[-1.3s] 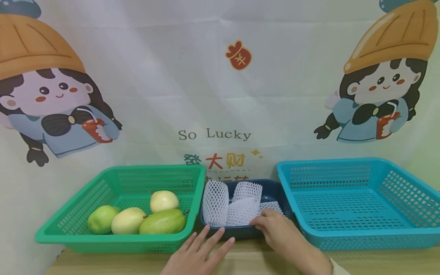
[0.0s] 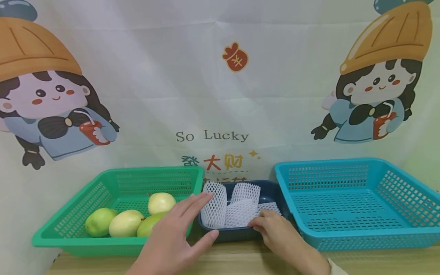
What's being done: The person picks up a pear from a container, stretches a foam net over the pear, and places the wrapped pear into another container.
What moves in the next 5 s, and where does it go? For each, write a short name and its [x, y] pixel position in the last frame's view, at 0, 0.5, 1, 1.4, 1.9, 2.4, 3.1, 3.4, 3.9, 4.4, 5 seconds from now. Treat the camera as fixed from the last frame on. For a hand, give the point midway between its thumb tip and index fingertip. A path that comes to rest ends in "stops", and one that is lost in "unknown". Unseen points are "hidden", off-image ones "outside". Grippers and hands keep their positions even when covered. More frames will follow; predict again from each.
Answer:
large green pear: [151, 225] [151, 225] [151, 225] [164, 215] [163, 215] [164, 218] [163, 216] [164, 215] [163, 210] [177, 206] [224, 249]
left hand: [212, 206] [188, 197] [171, 205] [172, 212] [169, 215] [169, 216] [171, 211] [170, 209] [166, 198] [187, 192] [226, 234]

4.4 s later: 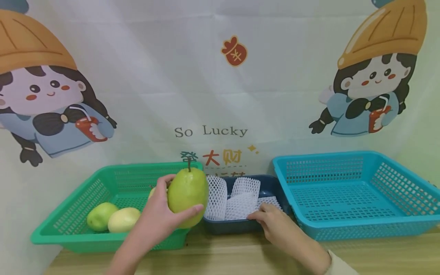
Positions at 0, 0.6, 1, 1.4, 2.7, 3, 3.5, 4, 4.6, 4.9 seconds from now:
large green pear: [188, 197] [232, 239] [238, 250] stops
white foam net sleeve: [240, 207] [240, 207] [240, 207] [240, 207] [240, 207] [240, 207] [241, 207] [240, 206] [243, 193] [248, 188]
left hand: [187, 187] [227, 227] [228, 239] [233, 239] [232, 241] stops
right hand: [246, 212] [247, 212] [247, 212] [247, 213] [246, 199] [244, 185] [243, 199] [242, 200] [250, 180] [256, 174]

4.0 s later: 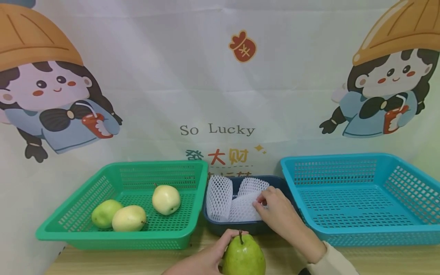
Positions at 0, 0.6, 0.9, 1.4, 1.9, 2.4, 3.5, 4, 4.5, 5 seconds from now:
large green pear: [243, 257] [243, 256] [244, 257] [244, 258] [245, 257] [246, 260] [250, 260] [250, 260] [251, 261] [262, 259]
white foam net sleeve: [246, 207] [249, 195] [255, 190] [264, 192] [271, 201] [263, 208] [262, 216] [257, 217] [257, 220] [264, 225]
left hand: [238, 245] [237, 246] [237, 246] [239, 247] [239, 247] [240, 246] [242, 244] [241, 241] [240, 235] [244, 247]
right hand: [248, 201] [257, 181] [263, 175] [272, 169] [275, 168] [260, 180] [253, 187] [251, 195] [244, 199] [247, 196]

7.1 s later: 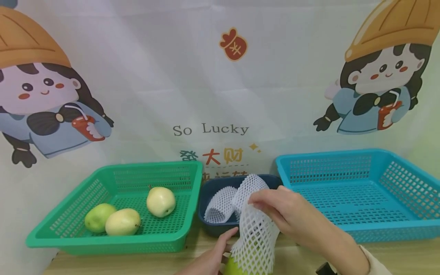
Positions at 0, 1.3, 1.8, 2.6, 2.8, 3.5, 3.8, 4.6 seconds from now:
large green pear: [247, 261] [234, 253] [232, 254] [234, 254] stops
white foam net sleeve: [256, 236] [230, 228] [230, 231] [232, 235] [233, 236] [238, 243] [239, 245] [237, 250]
left hand: [231, 242] [219, 237] [221, 232] [221, 240] [222, 242] [225, 245] [224, 249] [223, 239]
right hand: [246, 200] [233, 229] [232, 235] [238, 243] [238, 244] [243, 250] [245, 253] [237, 234]

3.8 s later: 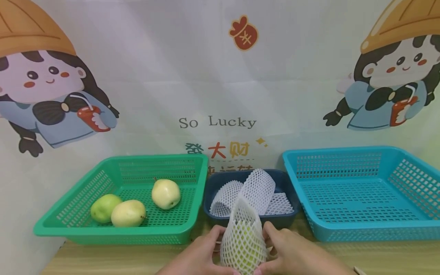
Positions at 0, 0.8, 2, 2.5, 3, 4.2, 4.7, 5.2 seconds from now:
large green pear: [244, 249] [243, 249] [244, 248] [244, 247] [245, 246] [243, 237] [246, 237] [253, 233]
white foam net sleeve: [244, 239] [243, 243] [244, 247] [244, 248] [245, 247] [244, 239] [246, 239] [253, 235]
left hand: [230, 242] [229, 232] [231, 235] [231, 236] [232, 237] [228, 219] [231, 222] [228, 218]
right hand: [250, 247] [243, 228] [243, 234] [246, 237] [248, 237] [246, 217] [242, 219] [247, 212]

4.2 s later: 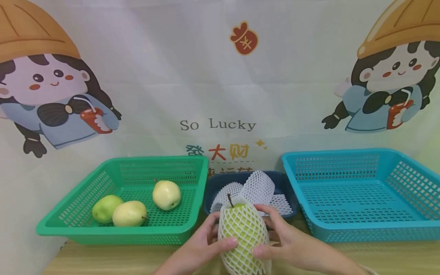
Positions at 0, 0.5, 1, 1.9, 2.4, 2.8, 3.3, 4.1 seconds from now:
large green pear: [243, 238] [246, 237] [252, 234] [271, 212] [296, 189] [321, 175] [337, 176] [326, 202]
white foam net sleeve: [244, 239] [246, 239] [252, 235] [271, 213] [296, 190] [321, 175] [337, 176] [325, 201]
left hand: [228, 220] [231, 222] [228, 219] [179, 223] stops
right hand: [246, 217] [242, 219] [247, 213] [266, 195] [292, 173] [317, 162] [327, 165] [312, 190]

